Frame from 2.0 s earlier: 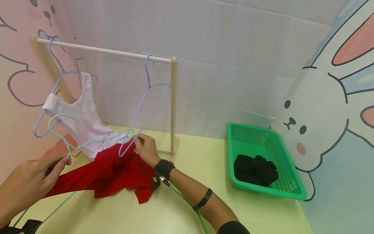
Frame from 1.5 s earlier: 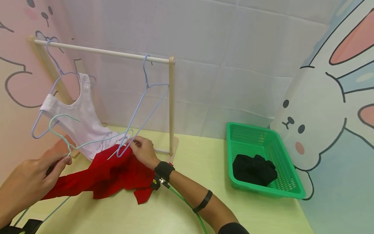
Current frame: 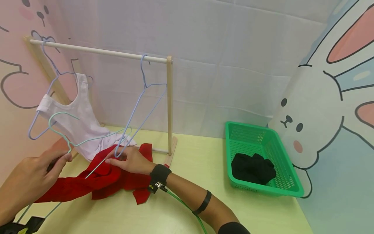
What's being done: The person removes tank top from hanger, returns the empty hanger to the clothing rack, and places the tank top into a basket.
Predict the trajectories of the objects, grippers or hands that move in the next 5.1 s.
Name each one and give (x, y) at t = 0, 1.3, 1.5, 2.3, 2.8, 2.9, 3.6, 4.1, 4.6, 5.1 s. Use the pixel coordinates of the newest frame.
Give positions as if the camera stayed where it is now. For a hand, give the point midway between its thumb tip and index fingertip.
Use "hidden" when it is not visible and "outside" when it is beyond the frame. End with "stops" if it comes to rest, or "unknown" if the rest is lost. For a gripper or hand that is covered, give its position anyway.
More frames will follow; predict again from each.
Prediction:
red tank top: (110, 177) (107, 179) (107, 179) (106, 177) (106, 176) (106, 176) (107, 175) (108, 174) (110, 171) (111, 169)
mint green hanger: (74, 164) (79, 156) (79, 156) (80, 154) (81, 152) (81, 152) (83, 149) (85, 146) (86, 145) (87, 143)
left hand: (67, 159) (71, 152) (71, 152) (73, 150) (74, 149) (74, 148) (76, 145) (77, 142) (79, 140) (79, 139)
right hand: (107, 162) (92, 179) (90, 180) (87, 184) (86, 185) (86, 185) (86, 184) (86, 185) (83, 192) (80, 194)

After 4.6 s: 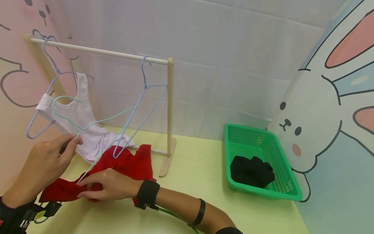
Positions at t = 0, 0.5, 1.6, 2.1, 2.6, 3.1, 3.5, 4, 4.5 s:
mint green hanger: (85, 145) (86, 143) (86, 132) (85, 126) (84, 121) (83, 117) (84, 116) (83, 114) (80, 110)
left hand: (78, 140) (78, 139) (73, 133) (72, 129) (71, 125) (70, 122) (71, 120) (71, 117) (69, 115)
right hand: (81, 192) (77, 194) (79, 197) (81, 196) (83, 197) (82, 201) stops

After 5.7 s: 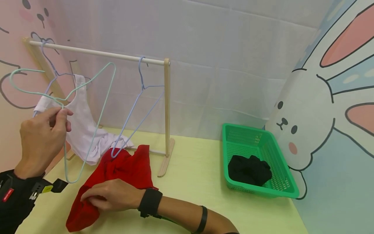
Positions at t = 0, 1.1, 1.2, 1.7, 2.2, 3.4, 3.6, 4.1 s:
red tank top: (108, 179) (105, 186) (105, 185) (106, 186) (107, 185) (108, 187) (109, 187) (111, 189)
mint green hanger: (78, 110) (83, 106) (84, 106) (87, 102) (91, 98) (98, 92) (101, 91) (105, 89)
left hand: (65, 113) (71, 103) (72, 102) (76, 98) (80, 93) (89, 86) (91, 85) (95, 82)
right hand: (87, 201) (104, 187) (106, 186) (109, 185) (111, 179) (114, 181) stops

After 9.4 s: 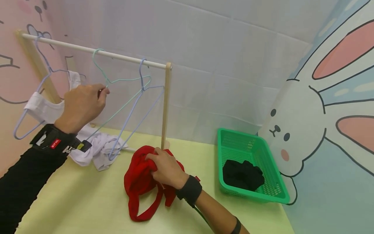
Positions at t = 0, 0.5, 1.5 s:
red tank top: (146, 176) (154, 172) (173, 166)
right hand: (148, 167) (155, 164) (173, 157)

